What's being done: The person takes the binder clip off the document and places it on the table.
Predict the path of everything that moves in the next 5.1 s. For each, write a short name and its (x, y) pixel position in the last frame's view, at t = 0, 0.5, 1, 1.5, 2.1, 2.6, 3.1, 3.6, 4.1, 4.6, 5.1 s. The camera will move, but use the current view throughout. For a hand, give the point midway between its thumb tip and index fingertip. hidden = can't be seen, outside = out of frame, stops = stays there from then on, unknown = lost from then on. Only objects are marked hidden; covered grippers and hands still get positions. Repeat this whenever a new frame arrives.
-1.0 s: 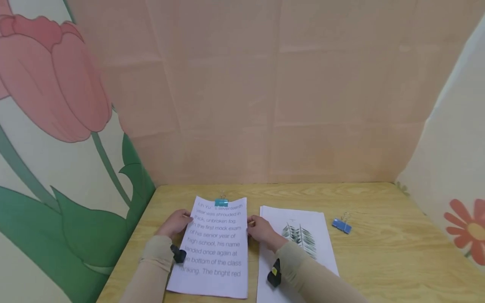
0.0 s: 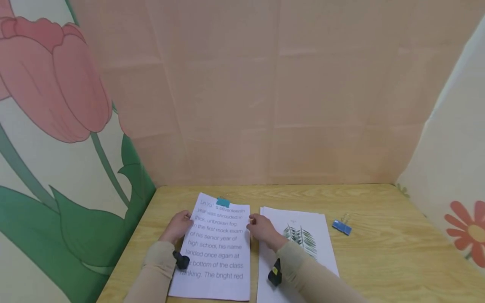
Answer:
teal binder clip: (223, 202) (226, 199) (231, 199) (234, 200) (233, 202) (233, 203) (231, 203) (233, 206) (243, 189) (249, 193) (255, 200)
right hand: (257, 222) (254, 210) (249, 201) (248, 198) (246, 198) (245, 200) (243, 197) (244, 198) (258, 184) (265, 187) (270, 192)

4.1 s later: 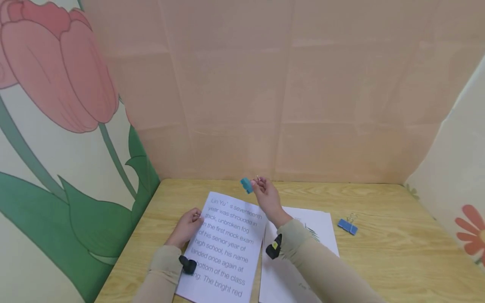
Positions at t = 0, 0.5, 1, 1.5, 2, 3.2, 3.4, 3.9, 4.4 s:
teal binder clip: (247, 185) (254, 189) (259, 196) (263, 201) (270, 205) (290, 211) (292, 212) (295, 213) (298, 214)
right hand: (263, 181) (270, 183) (275, 189) (278, 192) (284, 195) (305, 202) (306, 202) (309, 203) (313, 206)

